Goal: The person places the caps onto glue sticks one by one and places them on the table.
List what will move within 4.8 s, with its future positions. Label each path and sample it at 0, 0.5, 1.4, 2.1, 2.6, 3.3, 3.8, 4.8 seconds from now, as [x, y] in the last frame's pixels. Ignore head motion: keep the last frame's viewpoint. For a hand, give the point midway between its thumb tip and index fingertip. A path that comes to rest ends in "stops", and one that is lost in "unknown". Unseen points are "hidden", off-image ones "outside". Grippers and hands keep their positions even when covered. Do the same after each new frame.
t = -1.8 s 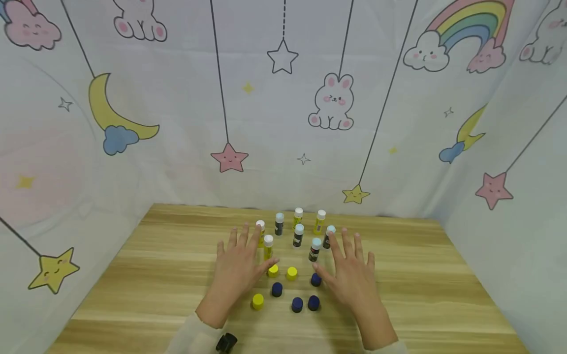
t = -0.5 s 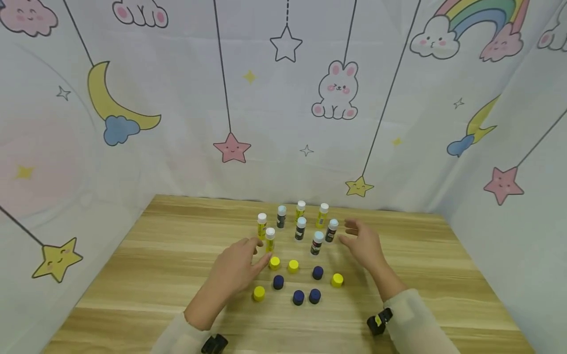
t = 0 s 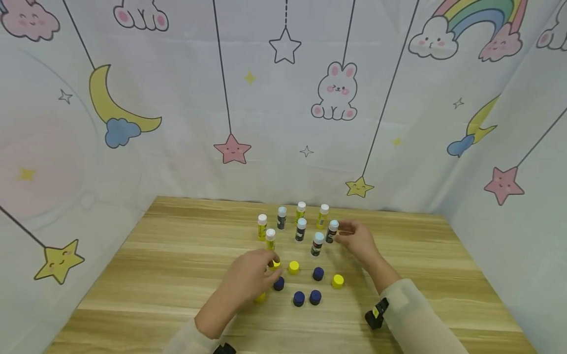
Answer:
dark blue glue stick: [331, 231] [332, 232] [332, 230] [338, 232] [340, 234] [341, 238] [333, 243] [323, 249]
dark blue cap: [279, 283] [279, 283] [278, 282] [282, 282] [283, 281] [285, 279] [279, 265] [277, 247]
left hand: [276, 265] [280, 270] [282, 277] [282, 281] [282, 284] [281, 279] [280, 265] [274, 244]
right hand: [331, 228] [324, 230] [324, 230] [330, 230] [331, 233] [330, 238] [321, 243] [313, 248]

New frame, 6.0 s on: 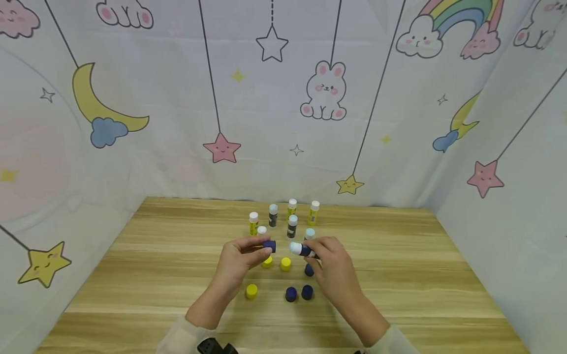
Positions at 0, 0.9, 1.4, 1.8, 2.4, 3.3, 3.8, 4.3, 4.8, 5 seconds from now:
dark blue cap: [269, 246] [279, 253] [282, 254] [283, 257] [285, 259] stops
left hand: [264, 242] [274, 248] [278, 250] [279, 253] [281, 255] stops

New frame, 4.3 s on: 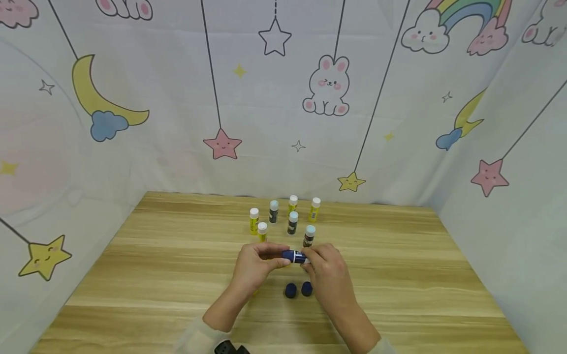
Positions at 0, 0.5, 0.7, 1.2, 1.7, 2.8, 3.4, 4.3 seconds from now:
dark blue glue stick: [301, 258] [300, 258] [300, 258] [301, 258] [301, 259] [304, 256] [306, 262] [340, 253]
dark blue cap: [289, 256] [288, 257] [289, 256] [290, 257] [290, 257] [293, 252] [298, 254] [338, 244]
left hand: [285, 253] [284, 254] [285, 254] [286, 254] [286, 254] [289, 249] [296, 251] [299, 246]
right hand: [297, 255] [296, 255] [296, 256] [297, 256] [298, 256] [297, 253] [296, 252] [329, 244]

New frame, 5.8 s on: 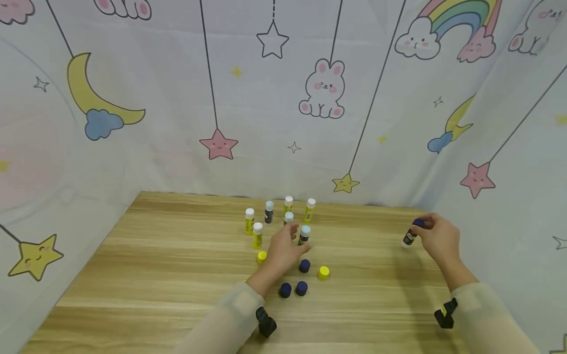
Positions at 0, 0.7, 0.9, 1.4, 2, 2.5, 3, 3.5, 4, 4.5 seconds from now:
dark blue cap: [418, 224] [428, 225] stops
right hand: [407, 221] [418, 222] [419, 223] [419, 223] [419, 222] [421, 223] [422, 224] [413, 223] [385, 227] [363, 228]

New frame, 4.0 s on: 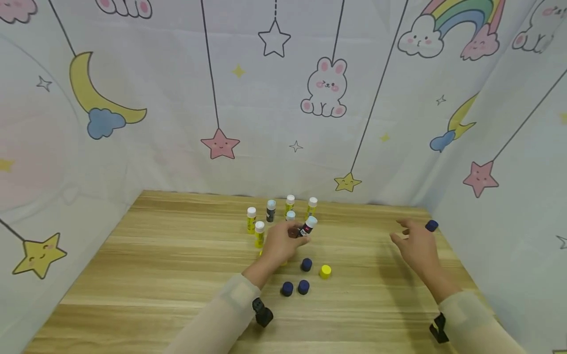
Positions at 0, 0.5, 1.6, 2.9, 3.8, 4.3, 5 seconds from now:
dark blue glue stick: [307, 228] [302, 229] [280, 240] [271, 250] stops
dark blue cap: [307, 265] [307, 265] [307, 265] [308, 262] [306, 258] [311, 253] [306, 252]
left hand: [302, 231] [298, 232] [276, 243] [267, 252] [264, 254] [263, 252] [266, 250]
right hand: [387, 226] [365, 228] [322, 241] [296, 262] [300, 252] [306, 248] [302, 248]

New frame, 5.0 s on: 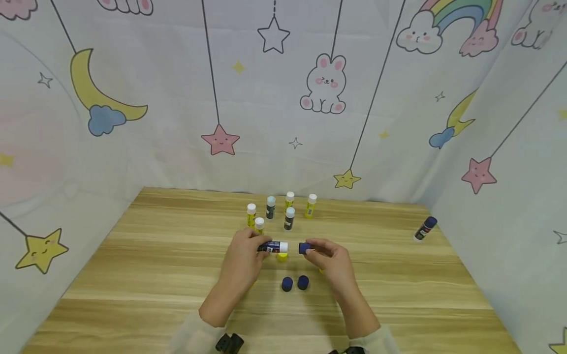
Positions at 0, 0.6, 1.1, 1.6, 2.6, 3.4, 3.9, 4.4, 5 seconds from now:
dark blue glue stick: [272, 247] [275, 248] [275, 248] [276, 247] [279, 243] [283, 243] [285, 246] [286, 247] [305, 240]
dark blue cap: [305, 248] [297, 249] [295, 249] [293, 248] [292, 243] [295, 243] [297, 246] [301, 245] [325, 237]
left hand: [266, 246] [267, 247] [268, 246] [270, 246] [272, 243] [275, 242] [276, 246] [279, 247] [273, 242]
right hand: [301, 244] [294, 246] [291, 245] [289, 244] [289, 241] [292, 239] [293, 242] [298, 241] [319, 234]

